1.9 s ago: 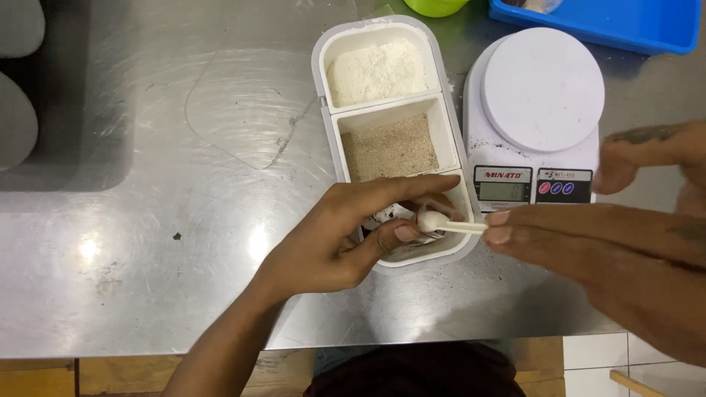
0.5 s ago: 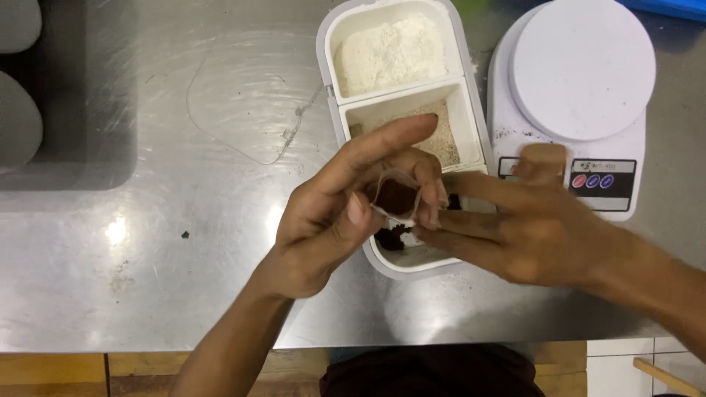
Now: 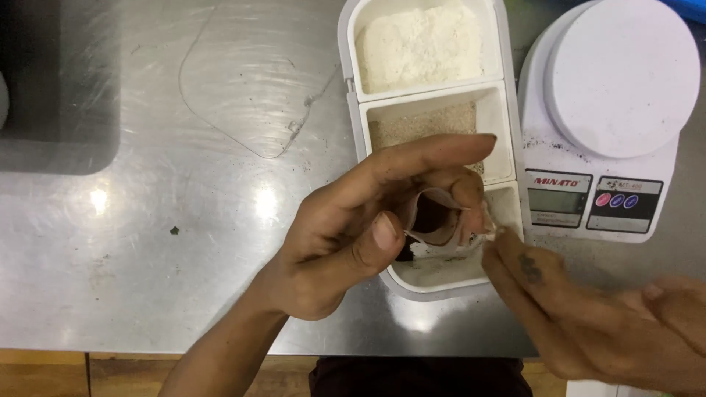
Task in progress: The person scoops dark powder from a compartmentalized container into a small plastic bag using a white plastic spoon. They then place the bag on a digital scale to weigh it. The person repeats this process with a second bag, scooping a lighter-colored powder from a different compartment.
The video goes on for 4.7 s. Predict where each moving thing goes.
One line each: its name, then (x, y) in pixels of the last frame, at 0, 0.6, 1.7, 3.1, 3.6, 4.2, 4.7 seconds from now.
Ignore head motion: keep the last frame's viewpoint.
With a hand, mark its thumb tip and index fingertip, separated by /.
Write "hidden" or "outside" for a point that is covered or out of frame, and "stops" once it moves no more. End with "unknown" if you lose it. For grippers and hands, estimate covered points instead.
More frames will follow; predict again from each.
white plastic spoon: (489, 233) (468, 256) hidden hidden (503, 227) (491, 248) (473, 245)
small zip bag of dark powder: (432, 216) (439, 227) (439, 221) (450, 224) (450, 221) (449, 233) (443, 231)
left hand: (397, 223)/(477, 144) (402, 233)/(487, 162) (402, 226)/(486, 147) (422, 227)/(498, 157) (419, 227)/(497, 157) (417, 240)/(500, 166) (413, 235)/(490, 165)
right hand: (545, 311)/(509, 239) (555, 317)/(468, 282) (500, 241)/(481, 246) (516, 226)/(539, 247) (531, 193)/(519, 219) (521, 243)/(500, 241) (472, 252)/(486, 247)

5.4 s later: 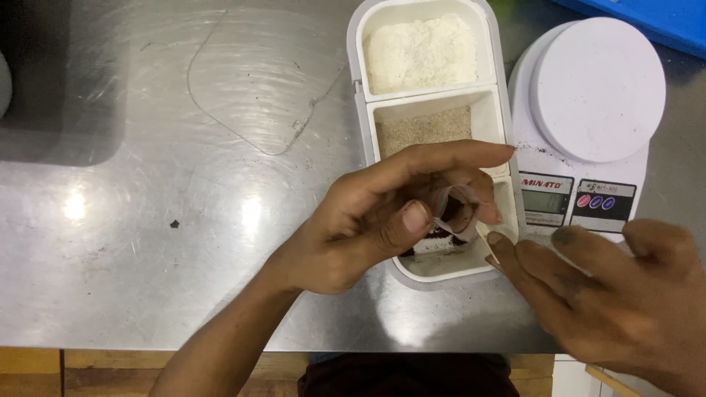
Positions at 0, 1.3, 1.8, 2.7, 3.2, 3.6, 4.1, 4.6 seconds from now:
white plastic spoon: (484, 235) hidden (461, 236) (472, 212) (478, 199) (494, 223) (482, 224) (471, 224)
small zip bag of dark powder: (453, 211) (450, 179) (448, 184) (448, 179) (451, 190) (451, 187) (449, 190) (462, 189)
left hand: (427, 211)/(496, 152) (436, 169)/(478, 163) (430, 174)/(472, 166) (432, 161)/(479, 168) (431, 181)/(483, 164) (433, 178)/(484, 163) (424, 179)/(487, 167) (453, 201)/(492, 146)
right hand: (521, 241)/(498, 236) (483, 268)/(479, 255) (482, 259)/(473, 249) (477, 250)/(479, 250) (519, 202)/(484, 201) (498, 225)/(492, 203) (498, 238)/(498, 247) (510, 210)/(506, 188)

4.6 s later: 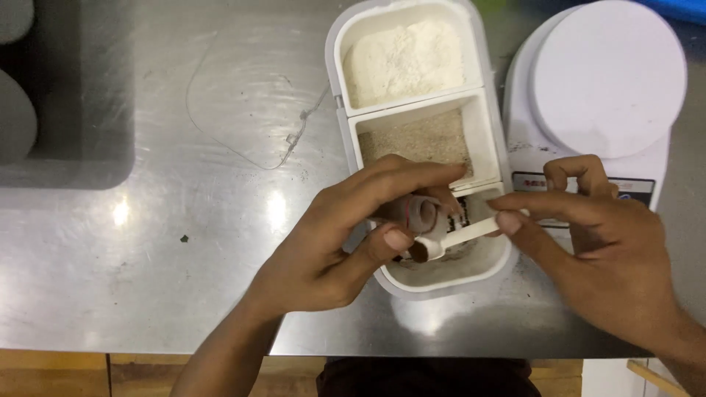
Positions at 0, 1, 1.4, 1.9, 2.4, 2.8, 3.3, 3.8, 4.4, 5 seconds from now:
white plastic spoon: (463, 234) (525, 244) (513, 235) (521, 239) (432, 236) (444, 238) (442, 235) (428, 234) (440, 241) (420, 228)
small zip bag of dark powder: (419, 216) (455, 266) (446, 259) (409, 246) (393, 209) (389, 187) (393, 184) (345, 182) (327, 148) (323, 148)
left hand: (404, 233)/(455, 168) (459, 249)/(503, 215) (428, 276)/(488, 200) (374, 224)/(471, 187) (364, 216)/(439, 171) (365, 192)/(440, 166) (368, 188)/(443, 158) (356, 202)/(404, 144) (371, 146)/(353, 149) (370, 133)/(347, 152)
right hand: (502, 218)/(498, 195) (589, 263)/(593, 235) (696, 242)/(642, 269) (592, 238)/(588, 234) (474, 234)/(450, 255) (465, 251)/(459, 241) (460, 244)/(453, 240) (456, 229)/(449, 231) (463, 246)/(473, 231) (455, 239)/(435, 226)

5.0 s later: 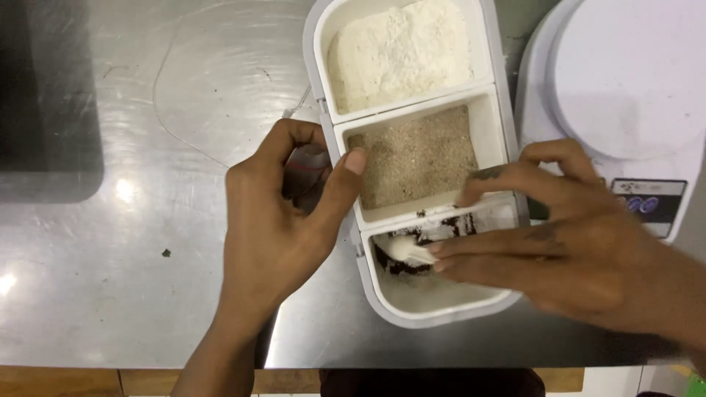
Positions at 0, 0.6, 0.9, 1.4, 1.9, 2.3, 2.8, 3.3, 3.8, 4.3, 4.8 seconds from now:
white plastic spoon: (421, 255) (427, 265) (426, 240) (396, 250) (428, 274) (428, 273) (422, 258) (431, 253) (457, 228) (467, 244) (466, 255)
small zip bag of dark powder: (307, 172) (268, 200) (270, 207) (273, 204) (280, 207) (279, 211) (279, 205) (280, 206) (295, 222) (301, 233) (306, 236)
left hand: (361, 154)/(336, 174) (295, 221)/(307, 167) (288, 233)/(316, 165) (289, 226)/(318, 169) (296, 232)/(328, 172) (295, 240)/(328, 172) (293, 239)/(332, 164) (299, 240)/(338, 164) (334, 268)/(361, 179) (345, 285)/(379, 198) (361, 296)/(395, 202)
right hand: (461, 266)/(437, 257) (478, 277)/(459, 293) (457, 254)/(445, 247) (445, 320)/(413, 249) (489, 319)/(438, 277) (476, 313)/(440, 267) outside/(432, 257) (444, 292)/(449, 248) (462, 279)/(471, 224) (493, 288)/(509, 240) (464, 260)/(474, 239)

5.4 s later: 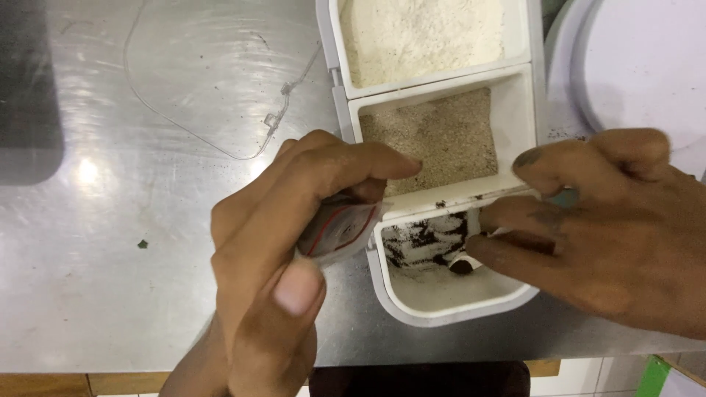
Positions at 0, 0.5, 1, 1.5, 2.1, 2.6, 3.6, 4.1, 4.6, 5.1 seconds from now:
white plastic spoon: (477, 255) (579, 226) (582, 217) (551, 254) (536, 232) (514, 228) (479, 222) (477, 217) (475, 211) (472, 205)
small zip bag of dark powder: (339, 228) (473, 254) (505, 277) (491, 308) (442, 277) (434, 266) (443, 258) (510, 283) (506, 282) outside
left hand: (298, 268)/(408, 174) (488, 301)/(506, 199) (531, 310)/(528, 215) (522, 307)/(535, 257) (470, 231)/(484, 203) (467, 247)/(442, 193) (427, 269)/(419, 273) (497, 301)/(501, 284) (540, 343)/(514, 299) (455, 229)/(455, 195)
right hand: (522, 224)/(478, 229) (701, 196)/(617, 210) outside/(638, 193) (679, 305)/(655, 291) (586, 255)/(580, 226) (479, 248)/(464, 243) (503, 240)/(493, 205) (513, 282)/(517, 261) (555, 281)/(555, 260) outside

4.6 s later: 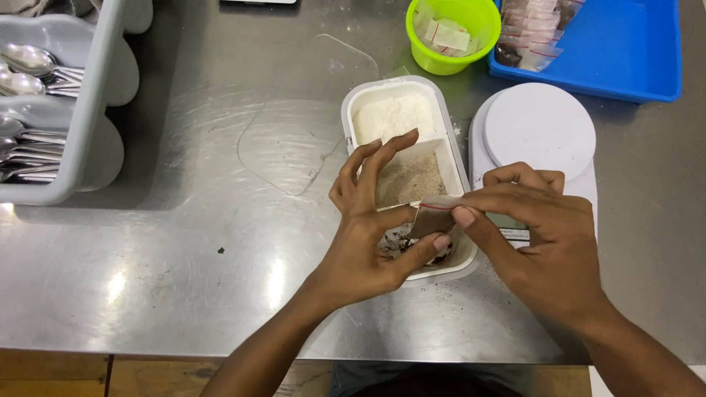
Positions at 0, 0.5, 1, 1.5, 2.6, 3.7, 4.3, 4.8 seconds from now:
small zip bag of dark powder: (434, 218) (593, 138) (547, 131) (555, 131) stops
left hand: (449, 240)/(442, 233) (403, 187)/(402, 175) (374, 167)/(366, 164) (338, 164)/(327, 154) (353, 161)/(344, 158) (358, 163)/(346, 160) stops
right hand: (456, 215)/(455, 206) (617, 135)/(627, 129) (570, 126)/(575, 119) (647, 111)/(638, 119) (596, 151)/(577, 136) (618, 118)/(594, 120) (598, 121)/(586, 119) (593, 122)/(584, 116)

